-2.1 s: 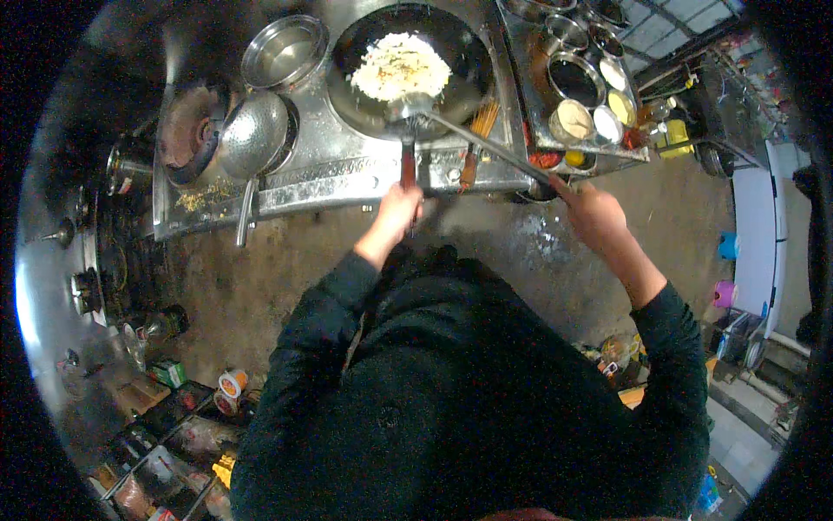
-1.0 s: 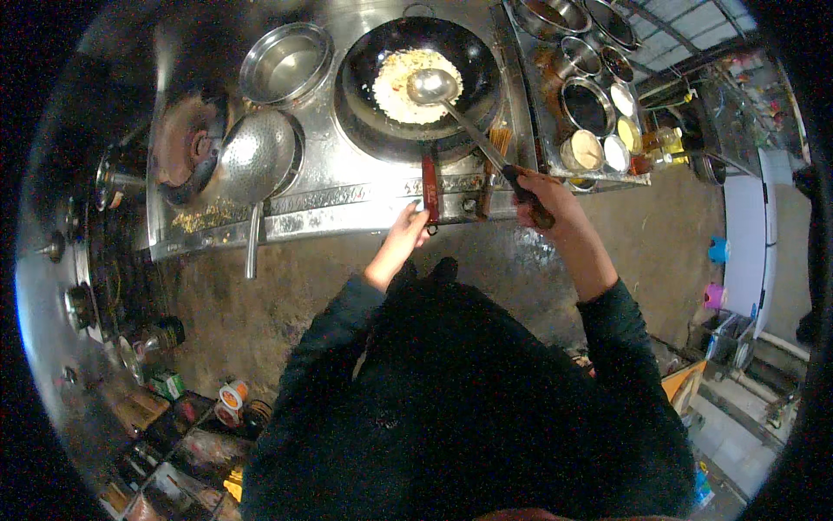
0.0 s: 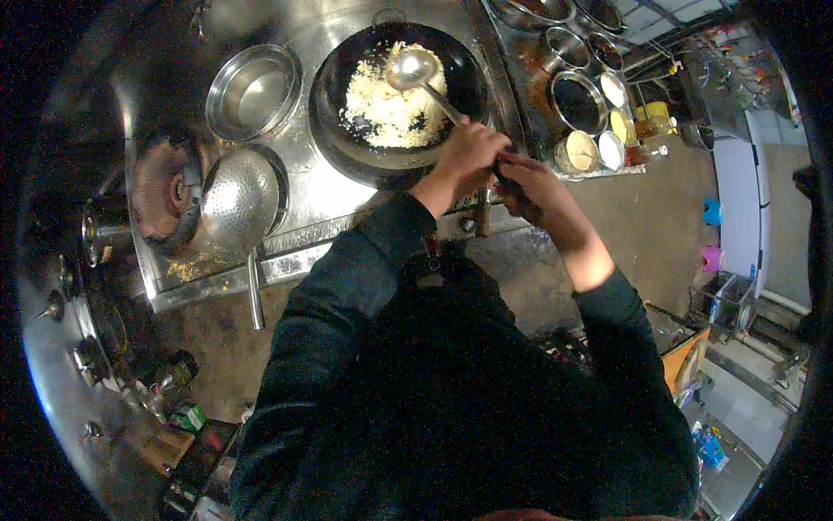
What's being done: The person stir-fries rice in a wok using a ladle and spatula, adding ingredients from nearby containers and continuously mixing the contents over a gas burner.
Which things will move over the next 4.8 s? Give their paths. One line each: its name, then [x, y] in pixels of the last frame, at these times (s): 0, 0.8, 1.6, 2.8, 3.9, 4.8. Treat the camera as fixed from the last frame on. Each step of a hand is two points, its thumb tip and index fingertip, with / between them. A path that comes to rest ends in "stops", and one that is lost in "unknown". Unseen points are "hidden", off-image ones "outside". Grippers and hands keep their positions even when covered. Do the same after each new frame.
black wok with red-brown handle: [398, 96] [398, 96] [398, 96] [398, 96] [407, 135] [412, 139]
long-handled steel ladle: [445, 106] [439, 118] [450, 123] [437, 111] [537, 139] [522, 195]
left hand: [491, 145]/[498, 143] [499, 171]/[500, 161] [506, 172]/[516, 162] [407, 273]/[404, 258] [439, 288]/[441, 294] [440, 284]/[442, 292]
right hand: [499, 168]/[489, 156] [511, 175]/[498, 166] [517, 196]/[505, 184] [511, 161]/[500, 150] [629, 229]/[625, 188] [602, 272]/[596, 247]

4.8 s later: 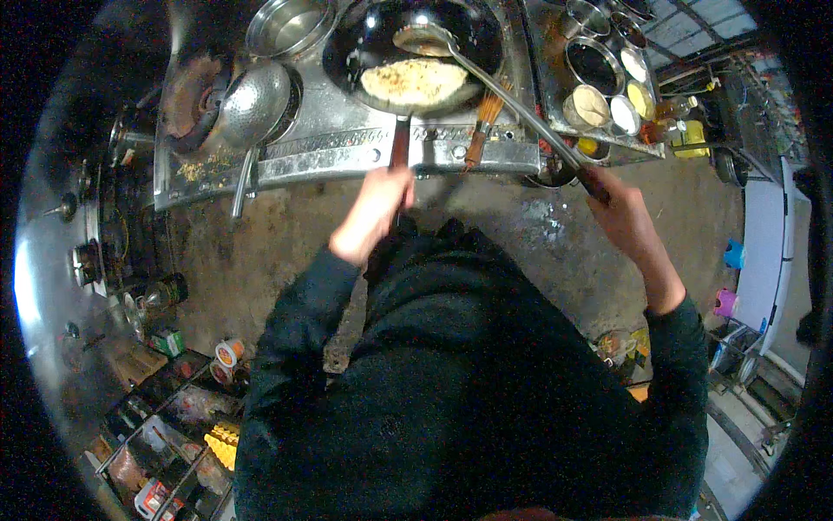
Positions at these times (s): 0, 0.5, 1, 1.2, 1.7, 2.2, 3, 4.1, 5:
black wok with red-brown handle: [413, 55] [415, 38] [409, 35] [409, 35] [409, 35] [409, 35] [398, 81] [405, 40] [399, 30]
long-handled steel ladle: [502, 95] [484, 89] [450, 53] [421, 59] [451, 74] [445, 41] [497, 66] [494, 90] [425, 50]
left hand: [410, 184]/[411, 195] [422, 162]/[423, 166] [342, 245]/[342, 249] [323, 287]/[323, 292] [333, 244]/[332, 247] [325, 243]/[322, 241] [388, 208]/[388, 215] [410, 152]/[410, 165] [337, 238]/[338, 245]
right hand: [593, 200]/[585, 165] [552, 172]/[544, 157] [494, 100]/[487, 93] [486, 95]/[481, 93] [496, 105]/[492, 106] [495, 103]/[494, 92] [596, 147]/[590, 114] [582, 198]/[579, 162] [487, 99]/[478, 90]

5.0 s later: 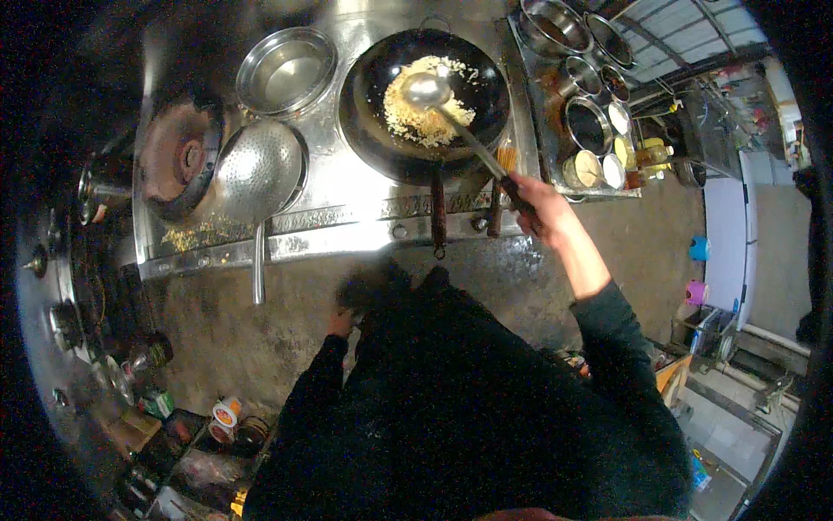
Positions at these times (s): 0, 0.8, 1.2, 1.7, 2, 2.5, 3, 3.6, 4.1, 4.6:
black wok with red-brown handle: [424, 102] [424, 102] [424, 102] [432, 101] [440, 167] [433, 143] [442, 119] [429, 101] stops
long-handled steel ladle: [469, 138] [473, 150] [492, 142] [475, 129] [533, 159] [504, 222] [526, 220] [484, 188] [573, 168] [616, 177]
left hand: [352, 305]/[353, 311] [352, 270]/[352, 271] [355, 275]/[354, 269] [453, 211]/[451, 217] [436, 295]/[436, 297] [440, 277]/[438, 271] [453, 237]/[449, 251] [439, 207]/[437, 211] [358, 254]/[361, 263] [360, 311]/[354, 314]
right hand: [531, 197]/[517, 182] [527, 186]/[517, 176] [540, 190]/[532, 177] [529, 189]/[525, 174] [621, 235]/[613, 209] [584, 280]/[575, 258] [578, 309]/[565, 282] [550, 271]/[543, 243] [571, 259]/[568, 232] [612, 241]/[614, 223]

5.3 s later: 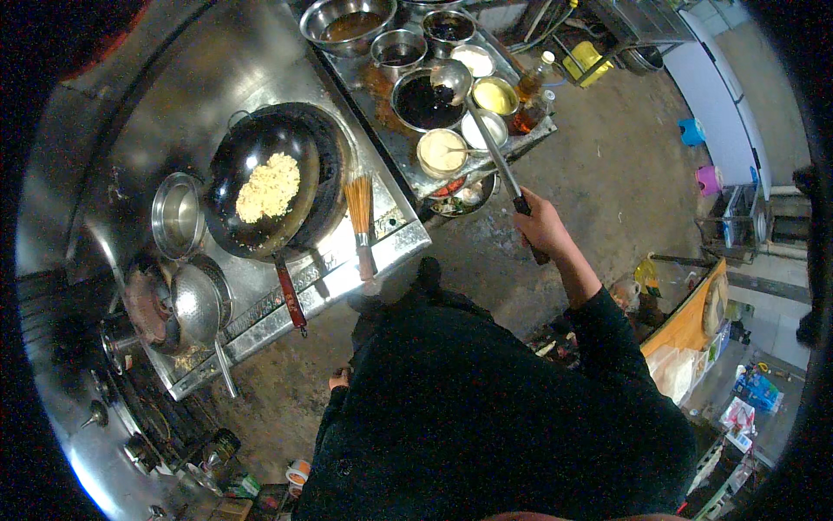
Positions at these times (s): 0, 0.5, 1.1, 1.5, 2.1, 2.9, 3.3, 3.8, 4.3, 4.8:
black wok with red-brown handle: [264, 184] [264, 184] [264, 184] [264, 184] [263, 186] [261, 227] [272, 247] [258, 223] [273, 253] [263, 246]
long-handled steel ladle: [485, 134] [469, 136] [286, 208] [301, 190] [299, 199] [321, 243] [325, 272] [312, 223] [324, 268] [315, 234]
left hand: [345, 363]/[345, 367] [345, 364]/[346, 365] [323, 355]/[321, 354] [302, 342]/[302, 342] [311, 290]/[317, 287] [327, 328]/[331, 329] [335, 333]/[336, 335] [328, 318]/[337, 325] [342, 329]/[344, 327] [336, 327]/[341, 332]
right hand: [518, 217]/[513, 193] [521, 225]/[511, 202] [357, 255]/[348, 232] [367, 248]/[358, 217] [374, 247]/[360, 217] [436, 252]/[414, 237] [409, 268]/[371, 265] [411, 244]/[387, 228] [408, 256]/[366, 248] [414, 244]/[380, 220]

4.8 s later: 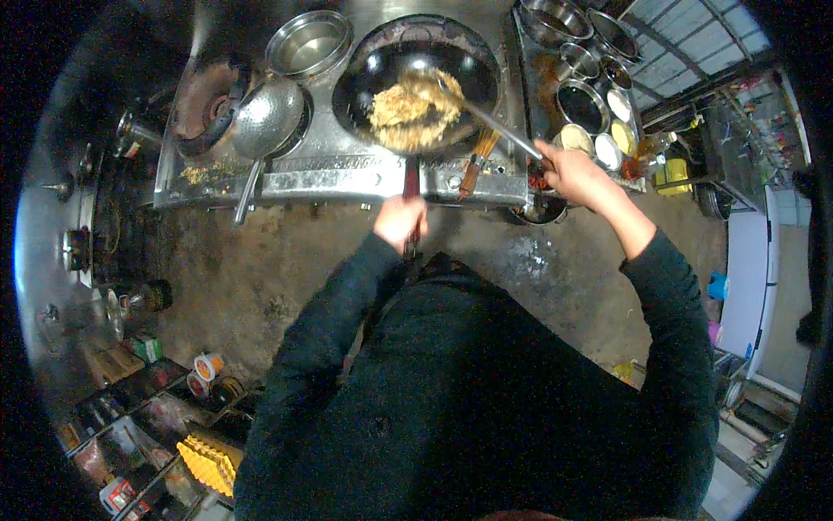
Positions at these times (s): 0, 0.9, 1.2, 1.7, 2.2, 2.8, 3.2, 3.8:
black wok with red-brown handle: [415, 96] [418, 65] [418, 64] [417, 64] [417, 64] [414, 71] [420, 86] [420, 77]
long-handled steel ladle: [480, 115] [461, 88] [477, 82] [426, 101] [442, 92] [483, 87] [504, 85] [480, 146]
left hand: [419, 208]/[421, 215] [423, 168]/[423, 169] [427, 175]/[420, 174] [383, 184]/[388, 183] [378, 187]/[378, 189] [401, 209]/[400, 209] [411, 210]/[414, 210] [422, 194]/[420, 196]
right hand: [554, 174]/[540, 141] [485, 132]/[486, 143] [521, 141]/[518, 114] [452, 160]/[448, 158] [467, 144]/[463, 141] [564, 188]/[552, 153] [583, 175]/[569, 138] [562, 217]/[542, 184]

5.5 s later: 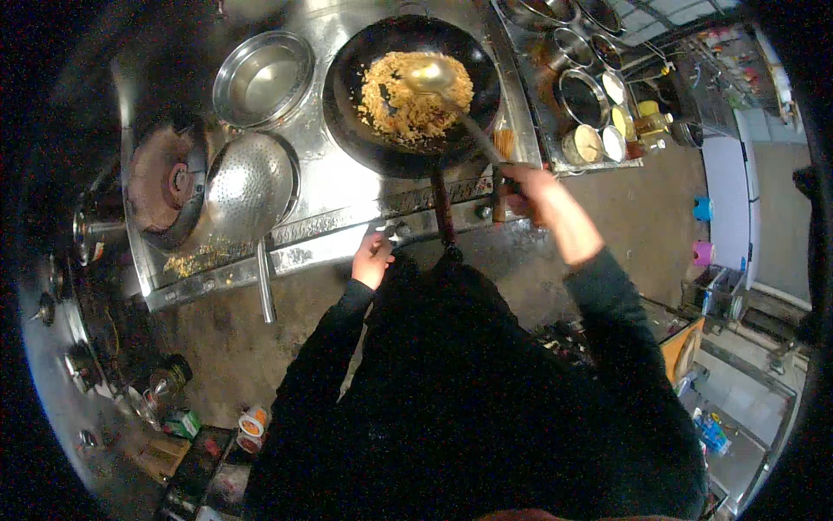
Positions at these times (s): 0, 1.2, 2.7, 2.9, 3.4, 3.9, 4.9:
black wok with red-brown handle: [411, 91] [432, 96] [442, 138] [441, 108] [421, 93] [410, 94] [410, 94]
long-handled steel ladle: [467, 122] [483, 153] [533, 145] [513, 175] [520, 163] [464, 160] [534, 160]
left hand: [388, 246]/[384, 235] [446, 216]/[442, 215] [461, 262]/[457, 257] [457, 240]/[456, 243] [448, 205]/[442, 202] [419, 248]/[411, 241] [387, 303]/[382, 291]
right hand: [506, 174]/[503, 180] [539, 183]/[537, 190] [615, 196]/[618, 190] [594, 217]/[593, 208] [593, 211]/[597, 211] [539, 232]/[546, 229] [624, 224]/[626, 212]

